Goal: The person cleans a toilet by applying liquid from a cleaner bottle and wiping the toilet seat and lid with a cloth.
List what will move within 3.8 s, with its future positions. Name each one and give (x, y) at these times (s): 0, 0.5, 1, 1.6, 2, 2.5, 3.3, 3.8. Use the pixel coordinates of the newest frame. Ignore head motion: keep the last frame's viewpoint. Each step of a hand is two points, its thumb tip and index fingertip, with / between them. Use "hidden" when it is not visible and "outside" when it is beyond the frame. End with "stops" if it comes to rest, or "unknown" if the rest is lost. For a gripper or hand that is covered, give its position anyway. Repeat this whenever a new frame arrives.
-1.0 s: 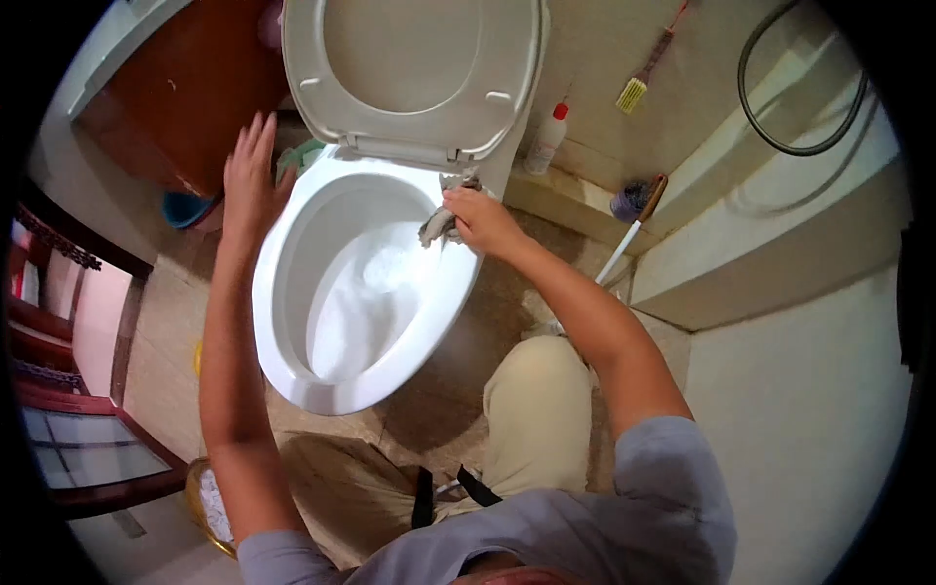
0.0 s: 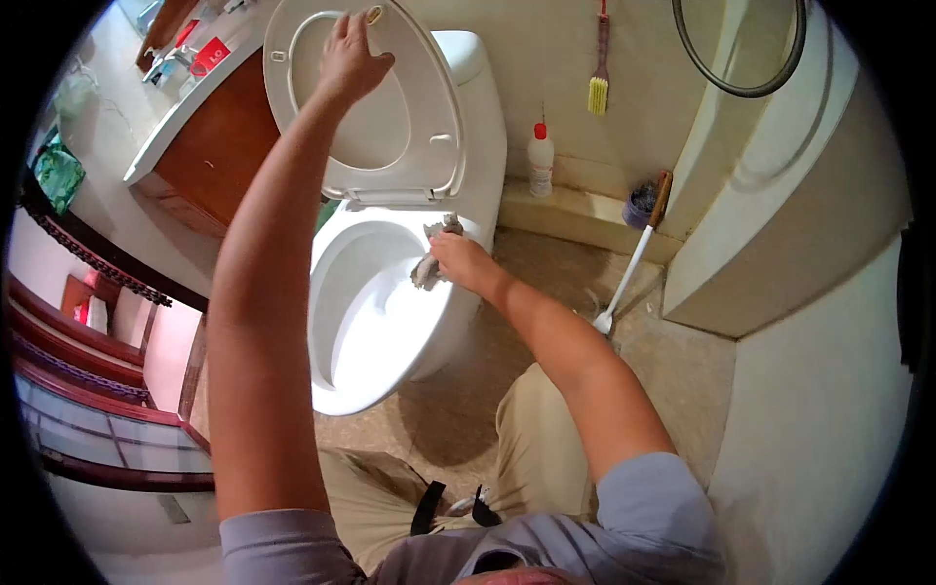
grey cleaning cloth: (436, 253) (437, 237) (440, 128) (444, 173) (441, 182) (420, 204) (376, 199) (391, 190)
left hand: (384, 51)/(364, 8) (278, 310)/(259, 285) (291, 296)/(277, 270) (296, 294)/(292, 285) stops
right hand: (438, 261)/(433, 254) (451, 228)/(440, 218) (450, 143)/(446, 141) (448, 194)/(448, 192) (440, 197)/(440, 197) (430, 199)/(427, 198) (385, 201)/(381, 197) (398, 178)/(392, 175)

